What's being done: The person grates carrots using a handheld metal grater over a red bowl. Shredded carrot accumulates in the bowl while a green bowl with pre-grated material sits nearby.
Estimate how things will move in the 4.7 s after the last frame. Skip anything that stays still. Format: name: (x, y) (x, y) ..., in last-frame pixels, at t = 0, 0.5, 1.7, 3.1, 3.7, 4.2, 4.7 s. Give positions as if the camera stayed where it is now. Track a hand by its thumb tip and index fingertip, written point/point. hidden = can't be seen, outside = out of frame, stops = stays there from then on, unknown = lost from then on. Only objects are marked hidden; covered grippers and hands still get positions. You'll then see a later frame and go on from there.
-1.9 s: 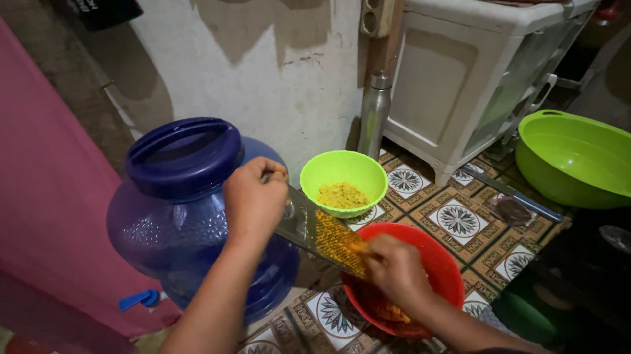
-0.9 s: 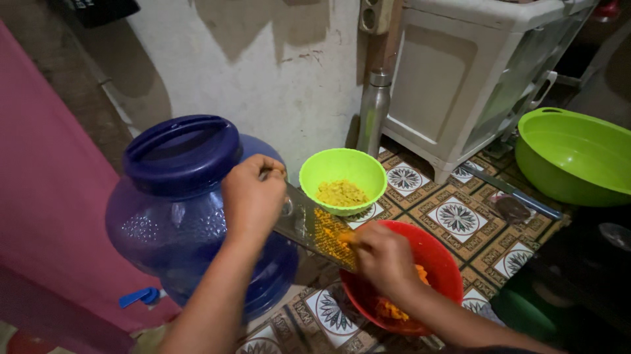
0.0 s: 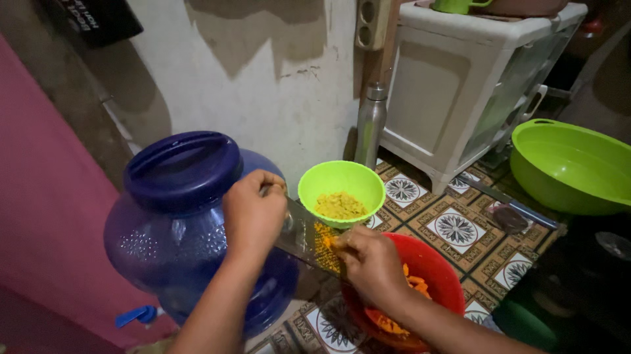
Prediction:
small orange carrot piece: (331, 242) (328, 238) (351, 250) (383, 268) (383, 275) (384, 279) (388, 281)
right hand: (348, 259)/(341, 255) (342, 251)/(334, 247) (361, 260)/(353, 254) (384, 275)/(382, 268) (385, 277)/(380, 268) (388, 280)/(382, 269) (392, 285)/(388, 275)

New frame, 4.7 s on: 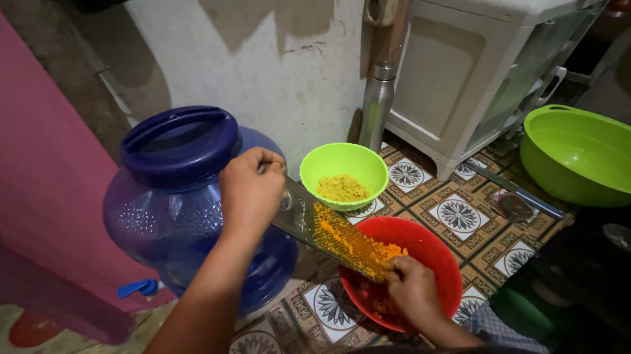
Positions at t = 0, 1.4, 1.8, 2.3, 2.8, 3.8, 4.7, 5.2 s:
small orange carrot piece: (386, 265) (376, 256) (355, 250) (357, 248) (396, 262) (360, 248) (351, 246) (351, 244)
right hand: (390, 269)/(387, 260) (382, 266)/(373, 261) (371, 265)/(363, 257) (371, 264)/(361, 254) (391, 273)/(392, 260) (370, 258)/(366, 252) (368, 258)/(361, 251) (369, 258)/(360, 250)

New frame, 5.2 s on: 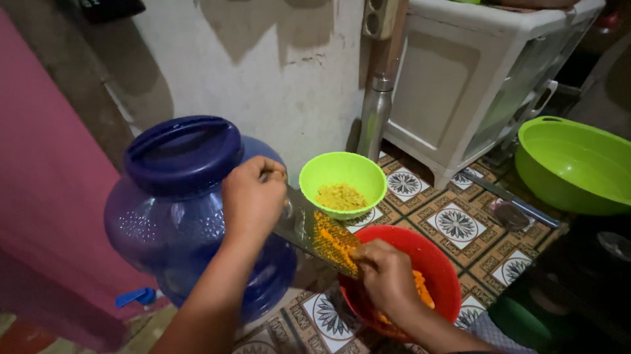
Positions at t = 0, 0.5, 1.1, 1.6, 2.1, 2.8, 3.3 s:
small orange carrot piece: (352, 252) (354, 253) (383, 273) (378, 270) (380, 271) (359, 254) (359, 254)
right hand: (370, 265)/(361, 257) (372, 270)/(360, 259) (389, 276)/(386, 266) (385, 270)/(378, 260) (386, 275)/(378, 262) (369, 269)/(361, 257) (370, 270)/(359, 258)

